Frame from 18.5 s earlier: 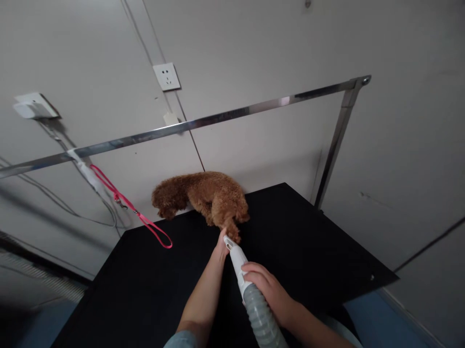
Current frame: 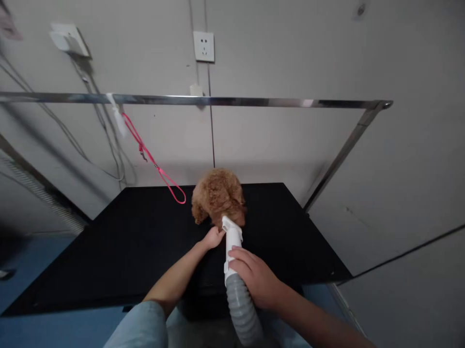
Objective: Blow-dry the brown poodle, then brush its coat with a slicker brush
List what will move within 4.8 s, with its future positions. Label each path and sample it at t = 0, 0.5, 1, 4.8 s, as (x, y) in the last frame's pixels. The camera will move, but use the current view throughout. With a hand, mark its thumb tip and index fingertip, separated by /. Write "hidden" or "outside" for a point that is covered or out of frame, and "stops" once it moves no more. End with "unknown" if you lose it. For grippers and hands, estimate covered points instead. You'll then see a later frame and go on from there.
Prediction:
white blow-dryer nozzle with gray hose: (233, 253) (204, 289) (219, 279) (210, 292)
brown poodle: (219, 196) (221, 208) (215, 193) (197, 218)
left hand: (229, 231)/(225, 235) (216, 242)/(212, 248) (219, 195)/(218, 202) (191, 222)/(197, 223)
right hand: (233, 278)/(226, 269) (198, 329)/(199, 322) (219, 322)/(217, 320) (209, 334)/(206, 330)

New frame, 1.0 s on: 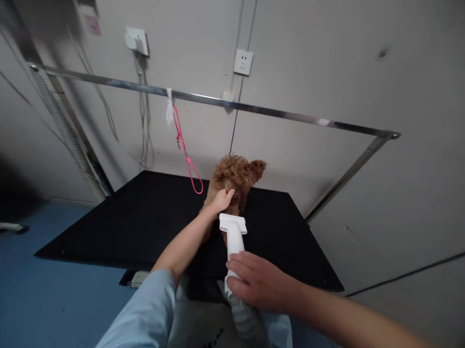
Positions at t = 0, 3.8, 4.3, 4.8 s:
white blow-dryer nozzle with gray hose: (235, 249) (223, 262) (210, 260) (213, 254)
brown poodle: (232, 187) (211, 206) stops
left hand: (235, 189)/(233, 196) (206, 208)/(210, 211) (197, 205)/(200, 208) unknown
right hand: (234, 279)/(232, 278) (221, 291)/(218, 289) (205, 289)/(204, 286) (209, 277)/(207, 274)

